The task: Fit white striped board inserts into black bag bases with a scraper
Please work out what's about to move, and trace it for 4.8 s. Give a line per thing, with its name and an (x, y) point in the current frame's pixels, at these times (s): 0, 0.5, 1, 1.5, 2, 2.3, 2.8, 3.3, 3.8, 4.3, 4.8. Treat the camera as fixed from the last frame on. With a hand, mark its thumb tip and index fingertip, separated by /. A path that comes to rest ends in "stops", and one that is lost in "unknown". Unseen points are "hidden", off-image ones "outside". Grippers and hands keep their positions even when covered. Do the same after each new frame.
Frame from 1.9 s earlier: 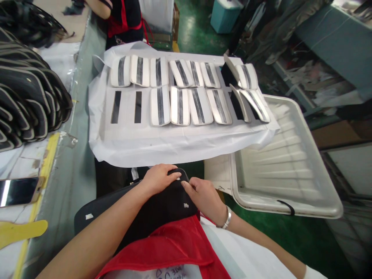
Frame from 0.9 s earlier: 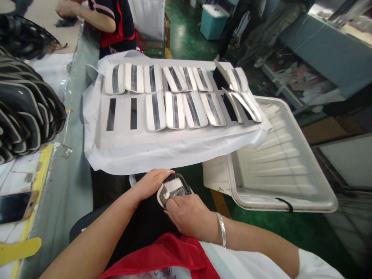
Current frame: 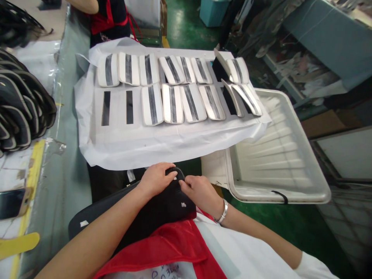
black bag base with four white tabs: (141, 212) (139, 218) (134, 217) (132, 217) (132, 217) (130, 214) (131, 212) (128, 209) (138, 213) (136, 211) (122, 223)
left hand: (176, 172)/(176, 168) (176, 173)/(177, 171) (182, 193)/(186, 183) (185, 210)/(188, 193) (184, 213)/(188, 194) (177, 215)/(185, 194) (182, 213)/(182, 175) (177, 209)/(174, 170) (169, 180)/(168, 171) (74, 187)/(87, 185) (46, 258)/(63, 252)
right hand: (181, 182)/(189, 193) (189, 204)/(191, 219) (188, 207)/(193, 221) (196, 221)/(200, 230) (191, 208)/(196, 218) (189, 206)/(196, 214) (187, 205)/(195, 207) (186, 213)/(194, 207) (192, 208)/(197, 205) (168, 182)/(168, 160) (127, 195)/(138, 186)

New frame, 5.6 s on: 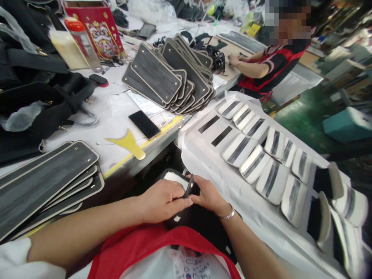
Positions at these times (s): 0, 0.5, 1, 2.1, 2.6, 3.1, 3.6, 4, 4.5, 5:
black bag base with four white tabs: (199, 217) (189, 212) (184, 209) (181, 201) (179, 199) (183, 217) (184, 216) (183, 218) (187, 217) (188, 210)
left hand: (187, 198)/(172, 204) (164, 185)/(152, 192) (161, 185)/(150, 187) (158, 182)/(163, 175) (157, 177)/(162, 174) (156, 181)/(160, 181) (161, 186)/(151, 183) (159, 185)/(149, 183) (159, 182)/(152, 184) (158, 181)/(155, 185)
right hand: (182, 198)/(184, 179) (181, 189)/(182, 179) (166, 179)/(169, 169) (166, 170)/(168, 170) (165, 169)/(168, 170) (164, 177)/(169, 174) (162, 173)/(167, 172) (162, 177)/(169, 169) (148, 207)/(158, 182) (173, 206)/(183, 182)

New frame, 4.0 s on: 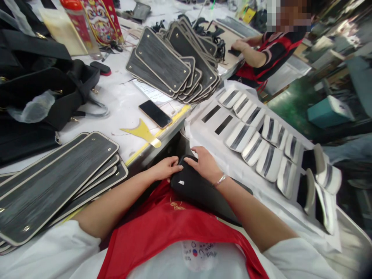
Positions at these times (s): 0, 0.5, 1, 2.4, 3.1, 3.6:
left hand: (185, 168)/(175, 168) (183, 166)/(177, 168) (182, 166)/(179, 169) (180, 182)/(177, 164) (179, 183)/(175, 166) (188, 206)/(196, 192)
right hand: (185, 161)/(189, 155) (179, 187)/(183, 166) (199, 186)/(204, 165) (252, 205)/(253, 192) (189, 155)/(192, 155) (198, 220)/(199, 195)

